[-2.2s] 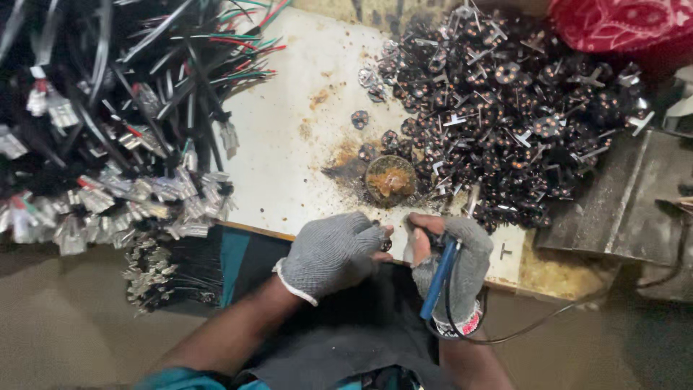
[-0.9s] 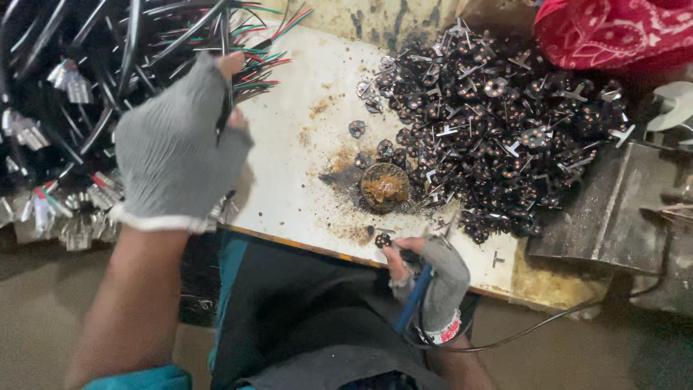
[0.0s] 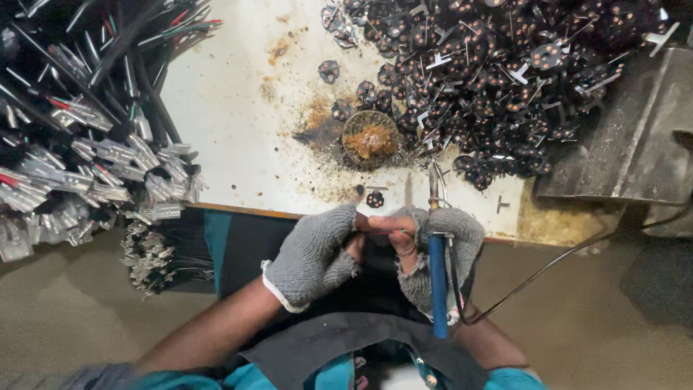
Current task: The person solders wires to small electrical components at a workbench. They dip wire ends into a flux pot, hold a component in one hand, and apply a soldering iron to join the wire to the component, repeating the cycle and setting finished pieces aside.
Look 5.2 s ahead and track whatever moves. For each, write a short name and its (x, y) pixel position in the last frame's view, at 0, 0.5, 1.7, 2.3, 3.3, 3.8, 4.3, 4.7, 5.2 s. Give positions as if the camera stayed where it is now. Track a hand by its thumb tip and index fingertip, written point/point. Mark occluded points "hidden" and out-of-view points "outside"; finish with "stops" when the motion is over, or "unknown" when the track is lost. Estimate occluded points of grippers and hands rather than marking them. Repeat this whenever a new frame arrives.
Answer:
blue-handled soldering iron: (436, 245) (452, 247) (443, 251) (423, 226) (421, 269) (415, 268) (412, 267) (413, 265) (418, 266)
black cable with red and green wires: (363, 229) (363, 238) (360, 244) (332, 159) (364, 204) stops
left hand: (358, 245)/(361, 235) (365, 247)/(363, 240) (363, 253)/(360, 240) (345, 169)/(332, 160) (360, 222)/(355, 201) (364, 212)/(355, 198) (362, 213)/(356, 197) stops
right hand: (392, 233)/(384, 229) (389, 242)/(397, 236) (387, 245)/(392, 239) (383, 204)/(397, 203) (395, 261)/(401, 245) (393, 257)/(395, 245) (391, 256)/(392, 241) (395, 257)/(393, 241) (398, 258)/(400, 243)

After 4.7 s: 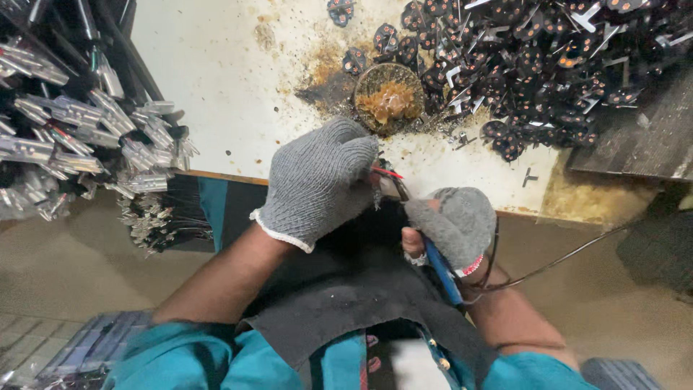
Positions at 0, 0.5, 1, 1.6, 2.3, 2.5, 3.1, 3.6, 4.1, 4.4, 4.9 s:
blue-handled soldering iron: (423, 237) (429, 238) (411, 239) (456, 223) (448, 196) (456, 201) (462, 208) (458, 214) (473, 204) (475, 209) (453, 220)
small round black switch component: (384, 167) (384, 167) (384, 167) (384, 167) (379, 165) (380, 174) (385, 160) (379, 157) (336, 73) (331, 70) (390, 190)
black cable with red and green wires: (379, 170) (375, 172) (375, 173) (374, 173) (375, 172) (374, 177) (384, 195) (375, 200) (331, 112) (330, 112) (359, 216)
left hand: (370, 183)/(365, 165) (370, 186)/(367, 162) (373, 187)/(364, 169) (371, 183)/(364, 165) (375, 184)/(364, 170) (378, 191)/(371, 168) (373, 207)/(375, 196) (381, 211)/(370, 200) (348, 116)/(331, 114) (347, 118)/(332, 115) (376, 234)/(364, 223)
right hand: (404, 227)/(404, 211) (408, 228)/(410, 213) (394, 222)/(409, 241) (421, 219)/(434, 197) (392, 184)/(405, 172) (398, 186)/(403, 182) (398, 201)/(405, 193) (399, 203)/(409, 201) (419, 182)/(438, 178) (417, 180)/(427, 174) (387, 197)/(401, 176)

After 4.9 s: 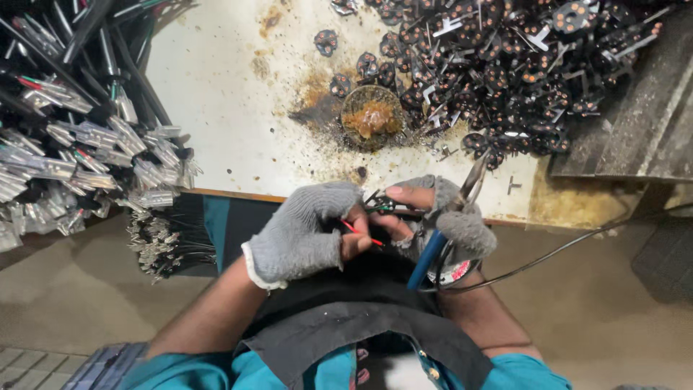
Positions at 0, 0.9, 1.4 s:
blue-handled soldering iron: (444, 230) (414, 212) (412, 214)
small round black switch component: (382, 204) (368, 182) (367, 183)
black cable with red and green wires: (352, 227) (359, 183) (360, 183)
left hand: (369, 244)/(357, 234) (349, 212)/(350, 186) (363, 193)/(351, 185)
right hand: (380, 210)/(391, 189) (380, 199)/(381, 181) (379, 198)/(378, 178)

